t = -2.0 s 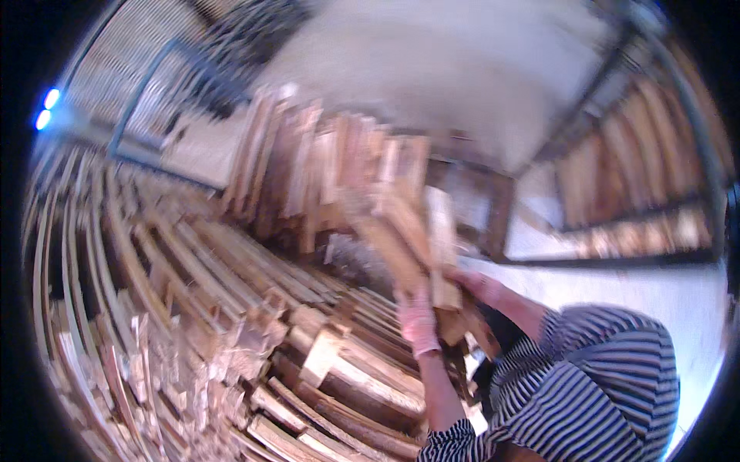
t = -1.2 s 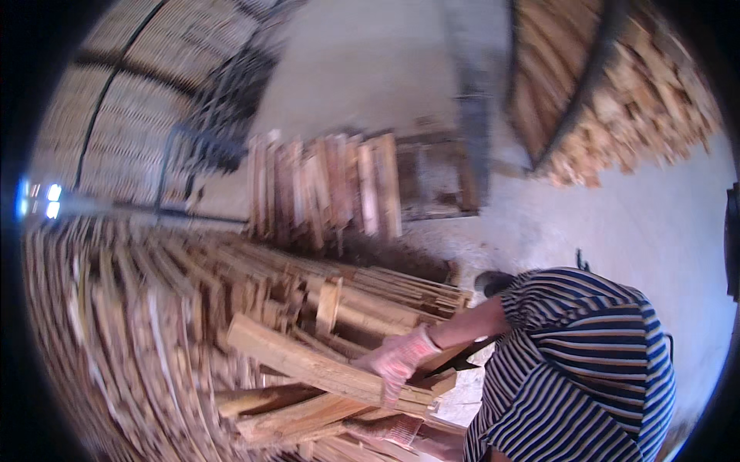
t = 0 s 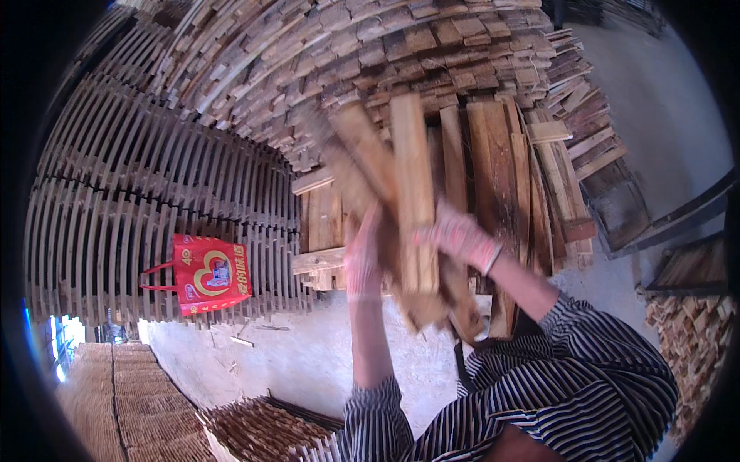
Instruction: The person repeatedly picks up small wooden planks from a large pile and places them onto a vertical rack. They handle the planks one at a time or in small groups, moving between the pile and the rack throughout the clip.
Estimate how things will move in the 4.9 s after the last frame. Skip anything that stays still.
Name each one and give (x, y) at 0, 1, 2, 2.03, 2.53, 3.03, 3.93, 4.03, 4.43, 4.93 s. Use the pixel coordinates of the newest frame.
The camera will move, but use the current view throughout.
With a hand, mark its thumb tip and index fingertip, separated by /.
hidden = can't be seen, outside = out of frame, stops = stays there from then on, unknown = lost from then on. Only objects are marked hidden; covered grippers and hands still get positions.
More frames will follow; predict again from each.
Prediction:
bundle of wooden planks: (399, 208) (424, 188) hidden hidden hidden hidden hidden hidden hidden hidden
long reddish plank: hidden (376, 212) (314, 224) (313, 225) (310, 219) (300, 237) (305, 228) (303, 233) (296, 232) (294, 226)
long tan plank: hidden (410, 210) (410, 210) (410, 210) (410, 210) (410, 210) (388, 227) (385, 233) (385, 208) (378, 202)
left hand: (368, 213)/(370, 207) (386, 207)/(394, 204) (327, 219)/(327, 218) (328, 217)/(327, 214) (342, 215)/(326, 216) (322, 233)/(306, 230) (331, 231)/(316, 229) (326, 232)/(313, 229) (315, 241)/(302, 235) (312, 231)/(301, 228)
right hand: (414, 239)/(425, 193) (441, 199)/(457, 159) (437, 186)/(458, 151) (438, 186)/(458, 151) (440, 186)/(463, 152) (447, 186)/(462, 151) (347, 234)/(377, 209) (346, 236)/(371, 207) (360, 225)/(372, 195) (364, 223)/(374, 193)

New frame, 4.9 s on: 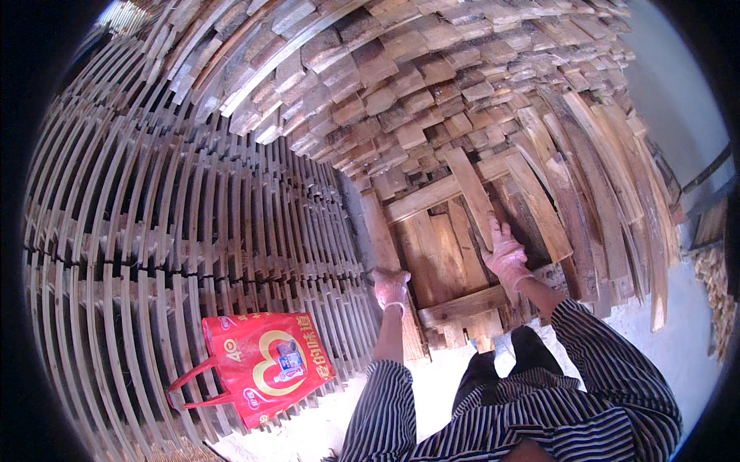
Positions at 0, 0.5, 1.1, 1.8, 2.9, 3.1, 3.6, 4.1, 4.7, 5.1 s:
long tan plank: (486, 222) (414, 271) (406, 275) stops
short pale plank: (541, 206) (541, 206) (508, 206) (443, 256) (436, 299) stops
short bark-covered plank: hidden hidden hidden hidden (494, 178) (433, 216) (412, 219) stops
long pale plank: hidden hidden hidden hidden hidden (551, 202) (559, 213) (523, 238) (463, 307) (463, 307)
reddish-brown plank: hidden hidden hidden hidden hidden (575, 228) (575, 228) (575, 228) (557, 197) (523, 184)
left hand: (405, 273)/(386, 272) (390, 274)/(381, 264) (395, 261)/(380, 256) (393, 260)/(383, 258) (395, 261)/(383, 262) (395, 261)/(383, 254) (393, 258)/(381, 260) stops
right hand: (485, 250)/(494, 211) (414, 292)/(422, 261) (508, 214)/(510, 191) (456, 233)/(468, 209) (517, 257)/(530, 221) (451, 277)/(459, 246) (547, 225)/(553, 195) (516, 259)/(518, 227) (545, 204)/(564, 185) (504, 196)/(528, 169)

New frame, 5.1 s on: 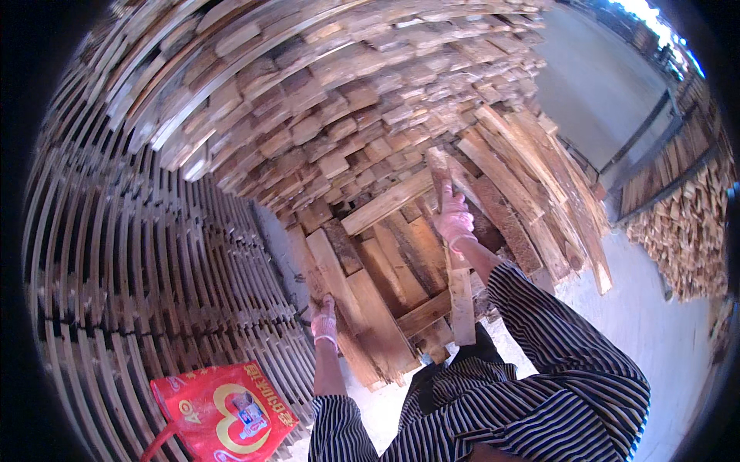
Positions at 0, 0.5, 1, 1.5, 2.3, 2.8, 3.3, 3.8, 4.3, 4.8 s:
reddish-brown plank: (446, 196) (369, 260) stops
short light plank: hidden (460, 182) (461, 177) (436, 208) (423, 218) (407, 224) (391, 229) (371, 229) stops
long cream plank: hidden hidden (497, 179) (497, 179) (497, 179) (491, 179) (458, 212) (458, 208) (475, 190) (398, 228)
right hand: (428, 211)/(449, 182) (361, 257)/(374, 230) (481, 207)/(476, 187) (471, 240)/(467, 205) (467, 250)/(460, 215) (500, 224)/(494, 192) (407, 271)/(421, 240) (454, 236)/(461, 207) (480, 207)/(473, 185) (402, 249)/(409, 226)

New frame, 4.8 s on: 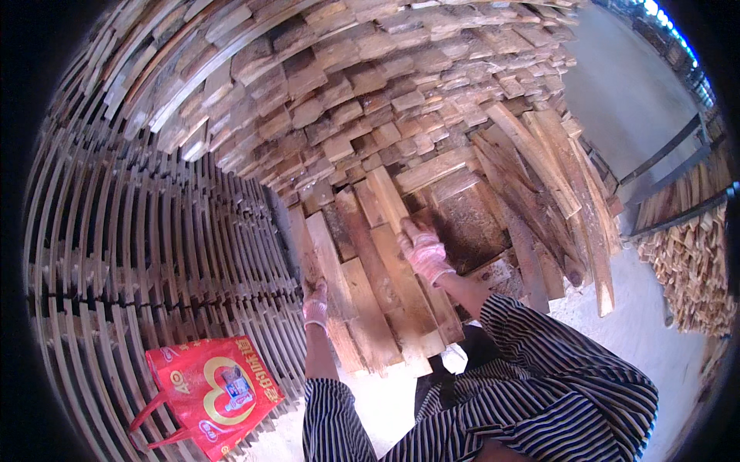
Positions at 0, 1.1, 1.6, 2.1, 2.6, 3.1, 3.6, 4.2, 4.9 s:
long cream plank: (399, 219) (413, 231) (413, 231) hidden hidden hidden hidden hidden hidden
long brown plank: (520, 243) (520, 243) (505, 238) (421, 267) (406, 280) (404, 281) (441, 250) (454, 239) hidden
pale yellow plank: (538, 158) (538, 158) (538, 158) (538, 158) (538, 158) (538, 158) (538, 158) (538, 158) (443, 202)
left hand: (320, 280)/(307, 274) (480, 229)/(461, 218) (513, 212)/(494, 208) (424, 255)/(405, 249) (396, 258)/(382, 259) (394, 256)/(383, 250) (429, 250)/(419, 237) (440, 252)/(413, 225) (433, 237)/(410, 222)
right hand: (402, 240)/(412, 216) (511, 257)/(509, 241) (534, 247)/(538, 215) (487, 225)/(488, 196) (489, 218)/(495, 192) (428, 240)/(432, 216) (439, 270)/(445, 237) (482, 205)/(489, 176) (440, 223)/(444, 204)

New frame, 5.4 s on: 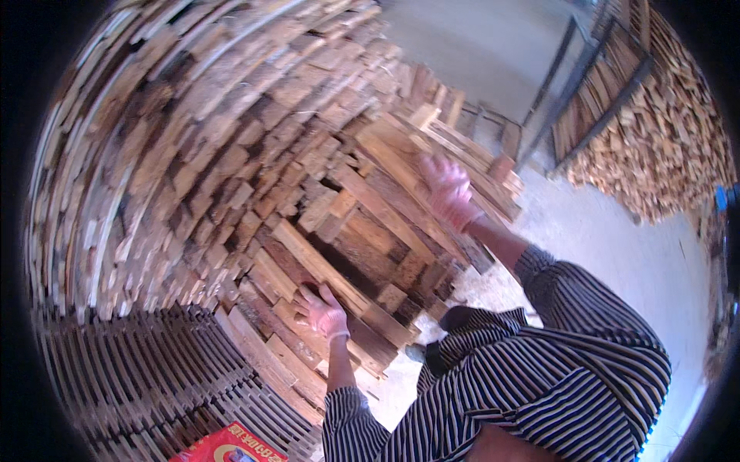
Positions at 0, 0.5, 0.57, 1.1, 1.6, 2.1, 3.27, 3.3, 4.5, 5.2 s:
yellow-brown planks with dark ends: (416, 185) (429, 196) (420, 200) (420, 191) (420, 191) (421, 196) (383, 248) (380, 259) (341, 331) (345, 331)
dark brown plank: hidden hidden hidden hidden hidden hidden hidden hidden (440, 145) (336, 258)
left hand: (329, 281)/(306, 282) (405, 219)/(381, 214) (395, 227)/(372, 222) (337, 297)/(321, 283) (341, 292)/(320, 284) (358, 264)/(336, 246) (367, 261)/(373, 241) (357, 269)/(372, 246) (307, 333)/(314, 317) (310, 331)/(315, 317)
right hand: (414, 198)/(417, 162) (439, 213)/(433, 180) (428, 226)/(420, 192) (353, 271)/(351, 243) (360, 258)/(356, 229) (420, 206)/(423, 177) (393, 265)/(389, 224) (391, 265)/(386, 230) (454, 166)/(448, 140) (344, 275)/(341, 256)

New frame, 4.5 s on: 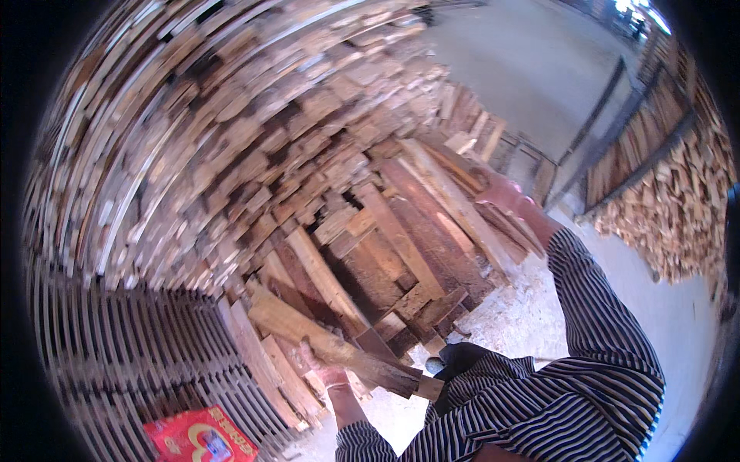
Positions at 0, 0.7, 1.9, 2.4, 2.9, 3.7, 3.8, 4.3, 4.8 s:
dark brown plank: (468, 179) (344, 276) stops
pinkish-brown plank: (400, 240) (400, 240) (363, 263) (369, 271) hidden hidden hidden hidden hidden
long light tan plank: hidden hidden (459, 211) (461, 213) (378, 277) stops
left hand: (302, 342)/(312, 327) (304, 340)/(313, 328) (306, 331)/(315, 321) (307, 328)/(318, 320) stops
right hand: (479, 203)/(478, 174) (349, 293)/(350, 274) (362, 280)/(360, 260) (448, 211)/(454, 186) (368, 278)/(367, 261) (360, 270)/(374, 248) (359, 272)/(373, 251) (366, 281)/(372, 257) (399, 256)/(405, 222)

